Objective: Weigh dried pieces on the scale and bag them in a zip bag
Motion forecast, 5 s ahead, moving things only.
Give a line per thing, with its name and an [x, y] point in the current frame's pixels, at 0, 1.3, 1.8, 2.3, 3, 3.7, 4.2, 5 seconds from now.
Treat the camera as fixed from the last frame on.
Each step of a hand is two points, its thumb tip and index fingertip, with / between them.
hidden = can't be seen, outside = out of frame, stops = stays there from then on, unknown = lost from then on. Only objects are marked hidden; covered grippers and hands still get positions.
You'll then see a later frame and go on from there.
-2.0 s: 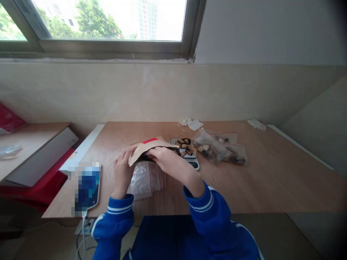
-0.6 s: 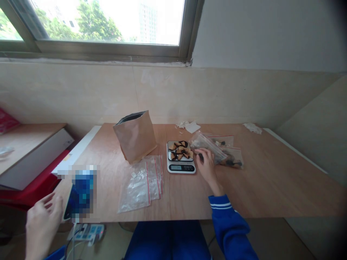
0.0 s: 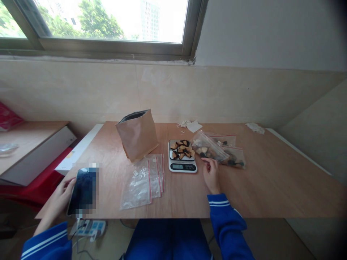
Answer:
dark dried peel piece: hidden hidden hidden hidden hidden [211, 168] [216, 179] [216, 184]
right hand: [206, 164]/[202, 159] [195, 149]/[193, 143] [203, 152]/[201, 148] [203, 153]/[201, 149] [188, 145]/[187, 145] [205, 164]/[205, 162] [211, 173]/[211, 171] [211, 181]/[211, 175]

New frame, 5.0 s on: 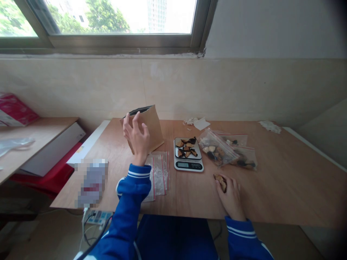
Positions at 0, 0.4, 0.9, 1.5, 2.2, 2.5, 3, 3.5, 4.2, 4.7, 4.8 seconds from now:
brown paper pouch with red label: [146, 131] [147, 131] [159, 144] [157, 151] [159, 152] [158, 152] [155, 153] [156, 151] [154, 149] [149, 137] [146, 133]
dark dried peel piece: [223, 185] [223, 185] [210, 170] [211, 168] [211, 166] [215, 176] stops
tan dried peel piece: [219, 179] [219, 179] [204, 166] [165, 161] hidden hidden hidden hidden hidden hidden hidden
left hand: [143, 125]/[139, 113] [136, 118]/[138, 117] [147, 147]/[147, 140] [149, 160]/[151, 154] [149, 162]/[150, 158] [153, 165]/[155, 161] [153, 171]/[157, 165] [152, 170]/[155, 164] [147, 161]/[148, 155] [139, 129]/[138, 126] [135, 123]/[134, 120]
right hand: [218, 181]/[218, 175] [217, 181]/[218, 176] [202, 168]/[200, 161] [170, 165]/[159, 158] [209, 162]/[209, 158] [169, 175]/[153, 171] unknown

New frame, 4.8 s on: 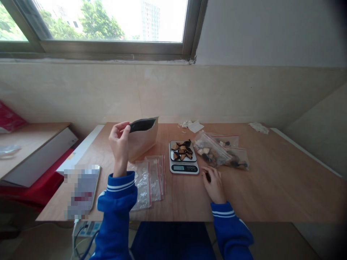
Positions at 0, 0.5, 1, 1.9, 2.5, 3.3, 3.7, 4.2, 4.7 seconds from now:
brown paper pouch with red label: [142, 137] [137, 135] stops
clear zip bag with red seal: [141, 186] [141, 186] [141, 186] [139, 176] [165, 160] [165, 164] stops
left hand: [130, 127]/[129, 124] [132, 132]/[121, 124] [132, 145]/[118, 139] [151, 170]/[150, 176] [153, 156]/[154, 162] [159, 154]/[161, 160] stops
right hand: [204, 172]/[201, 168] [206, 173]/[203, 169] [208, 173]/[205, 169] [203, 171]/[198, 168] [182, 163]/[184, 169] [186, 154]/[186, 148] [189, 153]/[188, 150] [190, 149]/[186, 148] [176, 144]/[173, 144]

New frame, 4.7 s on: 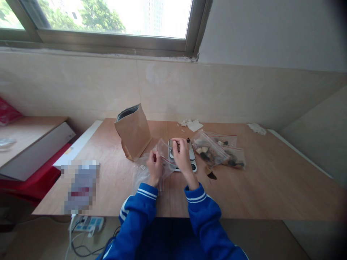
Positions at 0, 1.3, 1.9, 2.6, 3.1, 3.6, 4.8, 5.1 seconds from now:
bunch of dried peel pieces: [179, 147] [178, 144] [178, 143] [178, 144] [178, 143] [172, 146] [175, 146] [179, 146]
left hand: [158, 152]/[159, 158] [157, 152]/[158, 157] [157, 153]/[158, 160] [155, 154]/[156, 159] [156, 153]/[156, 159] [155, 154]/[157, 160] [151, 152]/[153, 158] [150, 152]/[152, 158]
right hand: [175, 142]/[172, 141] [182, 143]/[179, 141] [185, 146]/[181, 142] [184, 149]/[182, 147] [186, 143]/[185, 141] [165, 142]/[164, 140] [174, 145]/[172, 142] [177, 145]/[173, 142]

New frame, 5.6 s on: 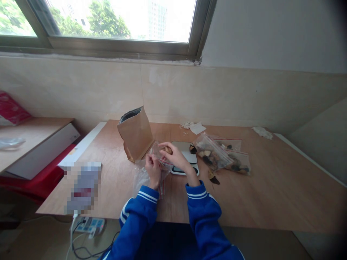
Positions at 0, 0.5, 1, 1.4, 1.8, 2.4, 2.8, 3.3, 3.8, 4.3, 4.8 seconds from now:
clear zip bag with red seal: [160, 163] [160, 162] [158, 159] [158, 159] [158, 159] [161, 160] [170, 161] [174, 164] stops
bunch of dried peel pieces: [168, 150] [159, 154] [156, 156] [156, 156] [157, 155] [162, 163] [170, 165] [174, 169] [175, 170] stops
left hand: [153, 154]/[155, 160] [157, 157]/[157, 164] [147, 154]/[149, 161] [147, 154]/[150, 161] [148, 154]/[151, 160] [152, 155]/[155, 161] [154, 153]/[155, 153] [160, 153]/[161, 160] [160, 153]/[161, 158] [160, 153]/[160, 156] [165, 154]/[165, 158]
right hand: [161, 151]/[159, 147] [157, 156]/[154, 157] [182, 140]/[177, 138] [190, 150]/[184, 145] [166, 143]/[159, 142] [166, 157]/[162, 155] [185, 153]/[177, 155] [190, 156]/[184, 156] [194, 155]/[189, 157] stops

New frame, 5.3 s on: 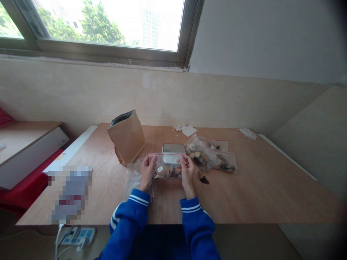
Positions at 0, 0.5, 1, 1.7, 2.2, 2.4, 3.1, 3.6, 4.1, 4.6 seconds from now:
left hand: [155, 156]/[156, 160] [156, 157]/[155, 161] [158, 158]/[157, 160] [159, 158]/[158, 160] [160, 159]/[160, 159] [160, 159]/[160, 160] [164, 162]/[165, 162] [164, 162]/[165, 163] stops
right hand: [182, 157]/[181, 158] [181, 157]/[181, 158] [177, 158]/[176, 159] [178, 158]/[177, 160] [174, 159]/[174, 159] [174, 159]/[174, 159] [171, 161]/[170, 161] [171, 161]/[169, 161] [169, 164]/[167, 164] [168, 163]/[167, 164]

